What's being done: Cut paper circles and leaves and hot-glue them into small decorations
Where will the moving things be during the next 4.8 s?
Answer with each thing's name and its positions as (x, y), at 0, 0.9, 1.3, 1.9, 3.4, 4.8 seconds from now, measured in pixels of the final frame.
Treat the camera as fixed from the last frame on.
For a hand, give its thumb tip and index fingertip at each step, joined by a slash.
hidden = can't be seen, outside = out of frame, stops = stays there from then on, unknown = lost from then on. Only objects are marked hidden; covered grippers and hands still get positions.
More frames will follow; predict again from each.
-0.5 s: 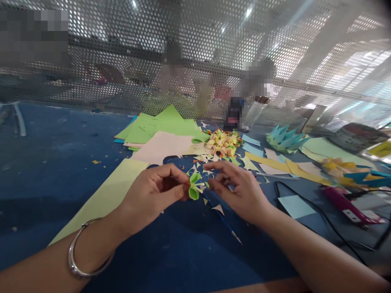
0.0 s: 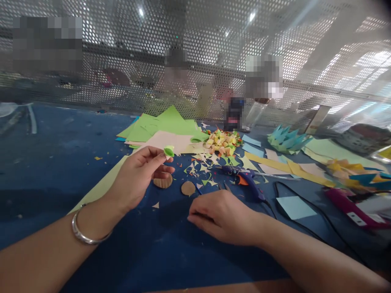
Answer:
pale pink paper sheet: (171, 142) (171, 142) (171, 142) (161, 151) (163, 154) (163, 140)
larger brown cardboard disc: (162, 181) (162, 181) (162, 181) (162, 181) (193, 166) (205, 155)
left hand: (170, 155)/(165, 158) (185, 142)/(187, 143) (154, 173)/(153, 172) (151, 159)/(139, 157) (165, 147)/(168, 148) unknown
right hand: (192, 219)/(193, 223) (196, 213)/(198, 217) (195, 206)/(197, 210) (197, 205)/(197, 209) (202, 165)/(200, 168) (213, 151)/(211, 159)

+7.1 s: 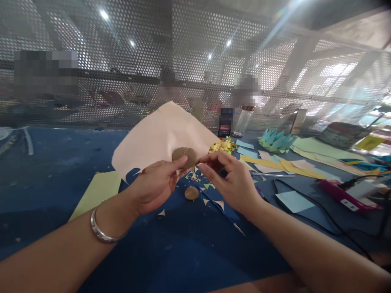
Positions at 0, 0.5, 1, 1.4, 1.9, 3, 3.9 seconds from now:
pale pink paper sheet: (162, 138) (167, 140) (147, 140) (148, 141) (152, 144) (150, 152) (154, 164)
larger brown cardboard disc: (185, 158) (192, 163) (180, 158) (180, 159) (183, 160) (184, 161) (193, 169)
dark thread snips: (238, 208) (238, 208) (238, 208) (234, 202) (219, 183) (207, 179) (213, 184)
left hand: (191, 156)/(200, 156) (200, 160)/(204, 168) (184, 155)/(179, 152) (185, 155)/(178, 154) (186, 156)/(183, 153) (187, 156)/(182, 155) (199, 166)/(193, 162)
right hand: (201, 167)/(201, 166) (201, 163)/(207, 173) (211, 177)/(218, 182) (240, 205)/(249, 213) (214, 180)/(221, 185) (204, 178)/(206, 180) (210, 173)/(210, 191)

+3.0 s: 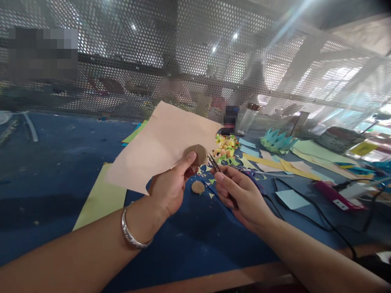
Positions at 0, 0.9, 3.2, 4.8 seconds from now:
pale pink paper sheet: (164, 145) (170, 157) hidden (197, 133)
larger brown cardboard disc: (195, 155) (206, 164) hidden (203, 165)
dark thread snips: (220, 174) (227, 178) (225, 173) (225, 175)
left hand: (199, 151)/(194, 150) (213, 161)/(206, 158) unknown
right hand: (216, 173)/(215, 175) (222, 169)/(220, 185) (223, 172)/(226, 189) (222, 173)/(226, 190)

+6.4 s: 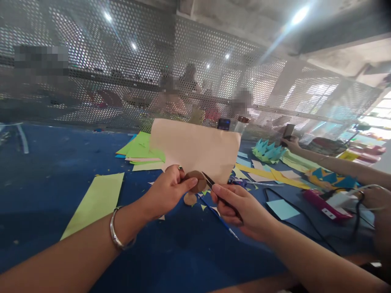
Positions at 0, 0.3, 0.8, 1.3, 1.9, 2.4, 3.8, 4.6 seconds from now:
larger brown cardboard disc: (195, 181) (197, 182) (202, 186) (199, 184) (195, 182) (199, 180) stops
dark thread snips: (219, 194) (218, 191) (218, 187) (221, 183) (209, 177) (215, 176) (211, 178) (212, 178)
left hand: (198, 177)/(186, 180) (200, 178)/(187, 183) (207, 181)/(192, 186) unknown
right hand: (213, 183)/(216, 201) (212, 184)/(216, 201) (215, 185)/(221, 202) (216, 185)/(221, 198) (200, 183)/(205, 185) (207, 181)/(208, 183) (212, 178)/(217, 194) (213, 178)/(219, 195)

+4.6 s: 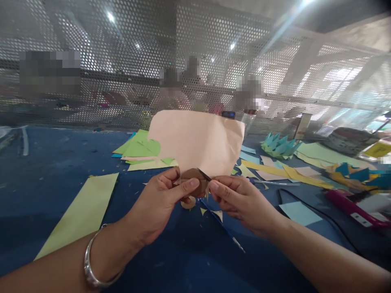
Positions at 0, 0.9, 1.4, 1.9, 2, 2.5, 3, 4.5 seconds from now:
pale pink paper sheet: (197, 142) (198, 142) (210, 145) (214, 144) (214, 144) (216, 154) (226, 156) (231, 159)
larger brown cardboard disc: (194, 181) (192, 186) (190, 184) (191, 182) (191, 183) (192, 184) (193, 187) (195, 203)
dark thread snips: (210, 180) (210, 181) (208, 181) (210, 180) (210, 180) (210, 182) (210, 184) (215, 188)
left hand: (203, 179)/(201, 182) (203, 185)/(200, 190) (200, 185)/(194, 183) (201, 184)/(201, 184) (201, 185)/(202, 185) (203, 189)/(200, 188) (204, 192)/(200, 193) (208, 213)/(196, 221)
right hand: (209, 181)/(218, 200) (210, 185)/(221, 202) (210, 186)/(223, 202) (211, 185)/(224, 201) (211, 184)/(224, 201) (210, 188)/(225, 202) (210, 189)/(225, 203) (205, 202)/(211, 202)

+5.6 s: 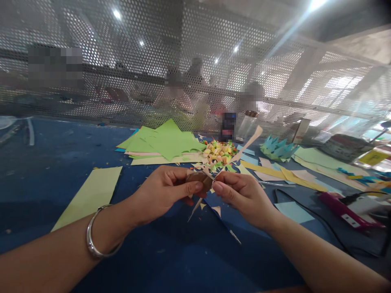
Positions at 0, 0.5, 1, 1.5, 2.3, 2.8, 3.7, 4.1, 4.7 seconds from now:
pale pink paper sheet: (235, 158) (238, 161) (237, 168) (231, 172) (232, 160) (231, 160) (230, 176) (229, 178) (225, 179)
larger brown cardboard disc: (199, 182) (198, 183) (194, 185) (192, 186) (195, 185) (195, 182) (194, 188) (193, 189) (190, 189)
dark thread snips: (213, 179) (212, 180) (209, 182) (211, 181) (216, 178) (210, 180) (210, 185) stops
left hand: (206, 187)/(209, 191) (203, 187)/(202, 197) (200, 189)/(196, 199) (198, 192)/(199, 197) (204, 186)/(204, 187) (203, 186)/(205, 184) (203, 191)/(198, 198) (200, 192)/(198, 197) (197, 196)/(196, 201)
right hand: (213, 183)/(222, 198) (212, 186)/(222, 201) (211, 187)/(227, 203) (211, 185)/(223, 201) (206, 190)/(213, 191) (212, 184)/(217, 197) (210, 187)/(223, 204) stops

